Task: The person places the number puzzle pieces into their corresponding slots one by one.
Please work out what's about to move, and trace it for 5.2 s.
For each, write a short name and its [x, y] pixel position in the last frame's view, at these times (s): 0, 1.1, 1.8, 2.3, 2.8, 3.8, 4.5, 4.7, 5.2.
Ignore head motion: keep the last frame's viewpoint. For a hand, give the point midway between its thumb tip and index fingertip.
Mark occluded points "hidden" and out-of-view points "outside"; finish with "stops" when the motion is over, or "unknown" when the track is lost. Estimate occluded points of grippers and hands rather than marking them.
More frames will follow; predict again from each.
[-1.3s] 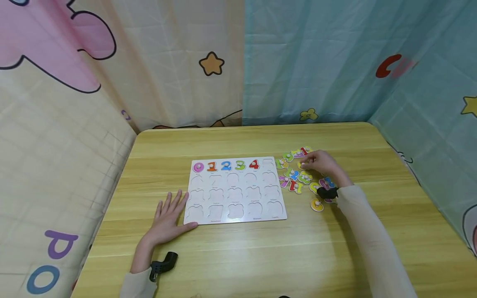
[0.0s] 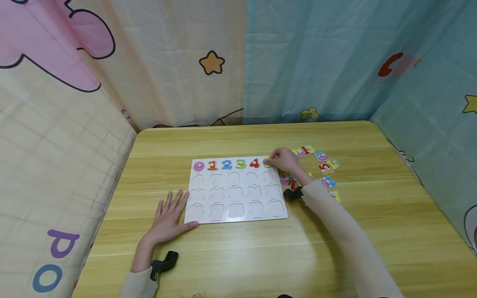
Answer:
orange number 6 puzzle piece: [318, 204] [318, 204] [318, 204] [318, 204] [318, 204] [298, 192] [235, 179] [219, 180] [199, 180]
right hand: [267, 161] [272, 162] [317, 154] [327, 169] [318, 200] [297, 193] [233, 180] [218, 179] [197, 179]

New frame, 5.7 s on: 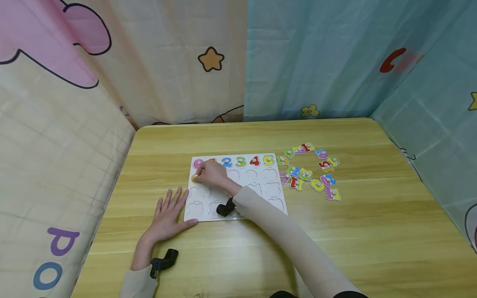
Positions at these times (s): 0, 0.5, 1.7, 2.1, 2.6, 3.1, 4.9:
pink number 7 puzzle piece: [285, 178] [285, 178] [285, 178] [285, 178] [285, 178] [285, 177] [215, 176]
right hand: [193, 179] [192, 178] [233, 172] [273, 165] [284, 177] [285, 177] [213, 177]

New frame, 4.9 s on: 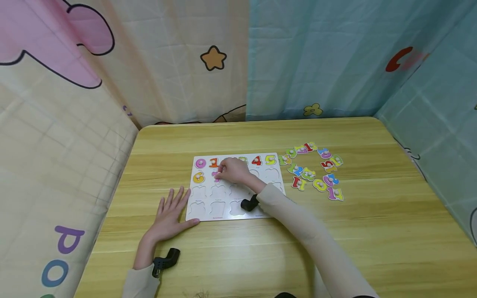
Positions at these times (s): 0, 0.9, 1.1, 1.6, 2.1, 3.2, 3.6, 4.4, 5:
yellow number 8 puzzle piece: [320, 185] [320, 185] [320, 185] [320, 185] hidden [319, 184] [312, 180] [243, 175] [235, 176]
right hand: [215, 176] [217, 178] [222, 180] [253, 178] [304, 180] [320, 187] [312, 182] [241, 176] [233, 178]

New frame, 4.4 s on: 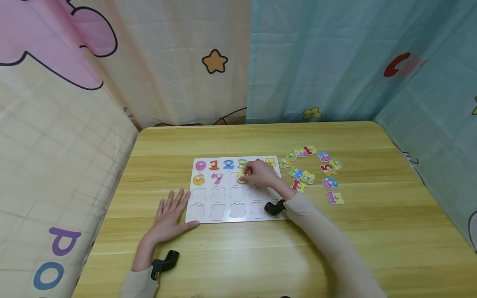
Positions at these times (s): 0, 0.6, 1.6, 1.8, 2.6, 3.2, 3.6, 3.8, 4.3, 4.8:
green number 9 puzzle piece: [292, 156] [292, 156] [292, 156] [292, 156] [292, 156] [289, 157] [261, 172] [255, 176] stops
right hand: [241, 178] [233, 180] [245, 172] [265, 157] [290, 155] [287, 155] [260, 171] [254, 176] [250, 178] [250, 179]

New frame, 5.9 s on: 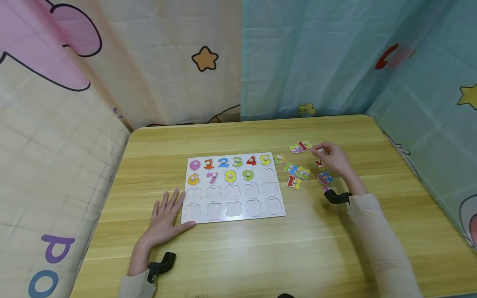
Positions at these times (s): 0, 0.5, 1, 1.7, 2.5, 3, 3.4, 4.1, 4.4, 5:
blue and pink number 10 puzzle piece: [318, 152] [317, 152] [318, 151] [274, 168] [267, 174] stops
right hand: [312, 152] [321, 150] [319, 152] [274, 169] [267, 175] [267, 174] [292, 158] [295, 183] [293, 185] [292, 185]

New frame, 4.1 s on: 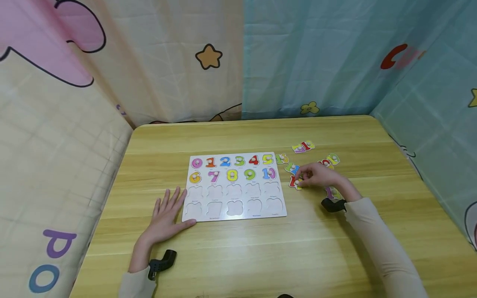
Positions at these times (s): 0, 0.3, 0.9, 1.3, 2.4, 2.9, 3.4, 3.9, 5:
yellow and red number 11 puzzle piece: [296, 182] [293, 183] [294, 182] [285, 180] [193, 193] stops
right hand: [297, 184] [295, 186] [293, 186] [284, 181] [190, 193] [190, 194] [202, 194] [271, 159] [291, 168]

